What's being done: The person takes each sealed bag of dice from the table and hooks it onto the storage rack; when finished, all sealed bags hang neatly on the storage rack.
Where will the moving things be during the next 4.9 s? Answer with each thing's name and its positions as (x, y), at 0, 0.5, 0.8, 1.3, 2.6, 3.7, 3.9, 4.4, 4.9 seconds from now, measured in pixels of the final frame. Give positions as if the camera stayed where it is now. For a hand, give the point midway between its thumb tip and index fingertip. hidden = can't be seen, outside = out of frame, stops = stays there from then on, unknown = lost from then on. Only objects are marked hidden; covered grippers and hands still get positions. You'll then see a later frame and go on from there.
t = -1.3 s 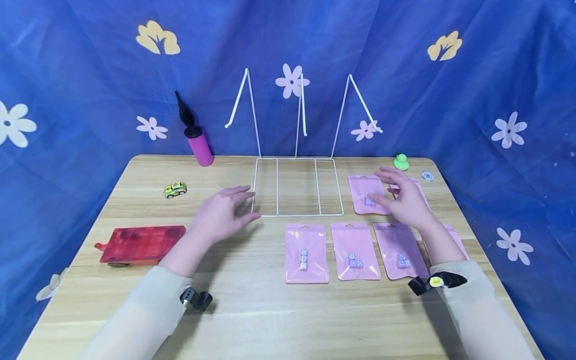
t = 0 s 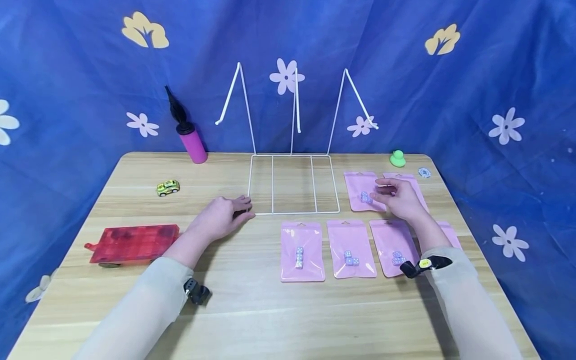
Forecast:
pink sealed bag of dice: (364, 191) (363, 191) (360, 192) (359, 191) (367, 179) (377, 174) (378, 167) (372, 158) (365, 147)
right hand: (359, 189) (359, 191) (360, 191) (360, 192) (368, 187) (378, 186) (376, 179) (372, 169) (364, 159)

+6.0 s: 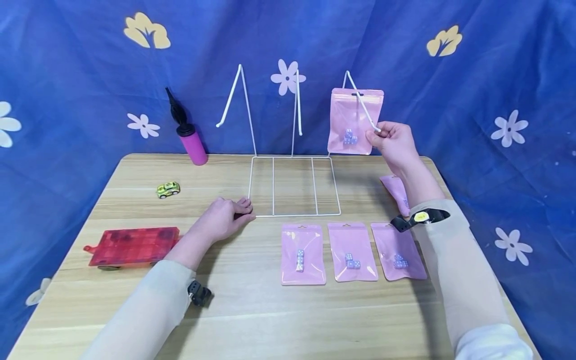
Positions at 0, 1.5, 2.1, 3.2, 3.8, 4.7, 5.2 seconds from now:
pink sealed bag of dice: (396, 192) (396, 192) (396, 192) (402, 195) (401, 193) (394, 192) (383, 198)
right hand: (351, 132) (384, 157) (405, 178) (405, 190) (406, 189) (389, 182) (372, 181)

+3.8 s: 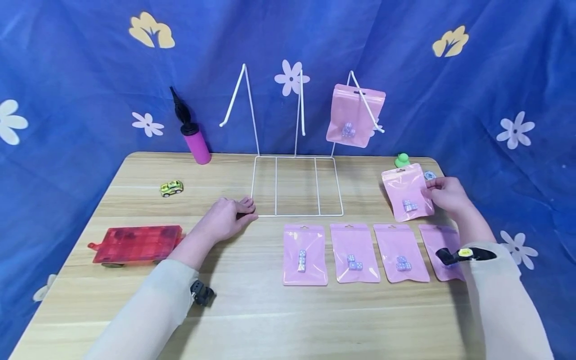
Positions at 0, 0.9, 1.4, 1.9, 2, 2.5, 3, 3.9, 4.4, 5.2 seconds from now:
pink sealed bag of dice: (407, 193) (391, 182) (374, 180) (349, 175) (343, 175) (318, 169) (304, 165) (302, 148) (299, 129) (302, 120)
right hand: (410, 190) (393, 183) (375, 181) (353, 179) (348, 177) (325, 172) (310, 169) (305, 153) (302, 135) (307, 126)

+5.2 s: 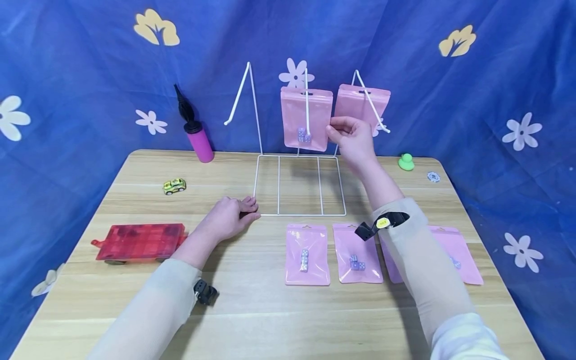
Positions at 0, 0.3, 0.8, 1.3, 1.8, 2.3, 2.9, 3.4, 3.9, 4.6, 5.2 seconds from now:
pink sealed bag of dice: (455, 254) (455, 254) (455, 254) (455, 254) (455, 254) (455, 254) (448, 253) (449, 251) (455, 234) (427, 216) (375, 200)
right hand: (311, 125) (322, 134) (341, 172) (374, 191) (418, 210) (448, 230) (453, 249) (455, 245) (461, 230) (429, 199) (382, 190)

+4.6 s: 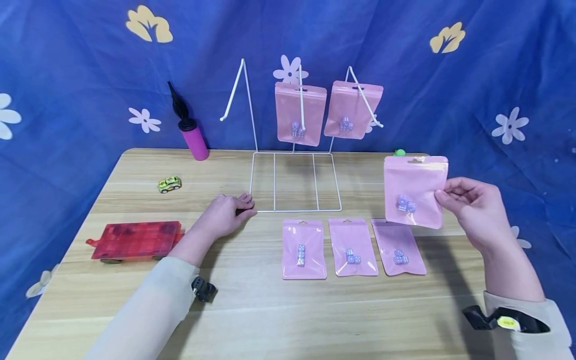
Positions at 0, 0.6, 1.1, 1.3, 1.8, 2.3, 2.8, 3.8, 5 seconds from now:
pink sealed bag of dice: (415, 192) (368, 183) (331, 175) (317, 171) (281, 164) (244, 164) (230, 153) (237, 126) (240, 112)
right hand: (421, 193) (376, 184) (340, 176) (326, 171) (291, 164) (257, 162) (240, 152) (242, 126) (259, 135)

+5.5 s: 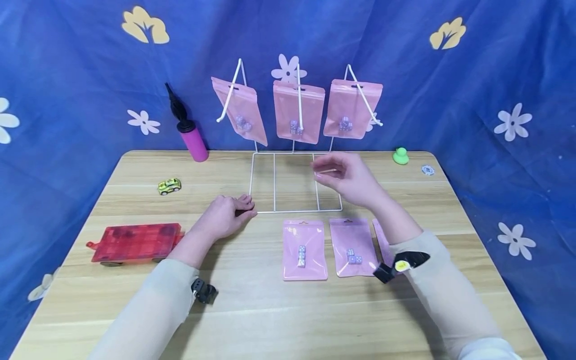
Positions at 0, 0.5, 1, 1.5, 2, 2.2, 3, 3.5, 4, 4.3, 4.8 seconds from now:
pink sealed bag of dice: (382, 243) (382, 243) (382, 243) (382, 243) (398, 248) (400, 245) (413, 212) (415, 180) (384, 155) (373, 150) (362, 140)
right hand: (299, 172) (362, 194) (404, 214) (405, 238) (399, 244) (400, 242) (411, 213) (404, 181) (379, 159) (369, 154) (359, 141)

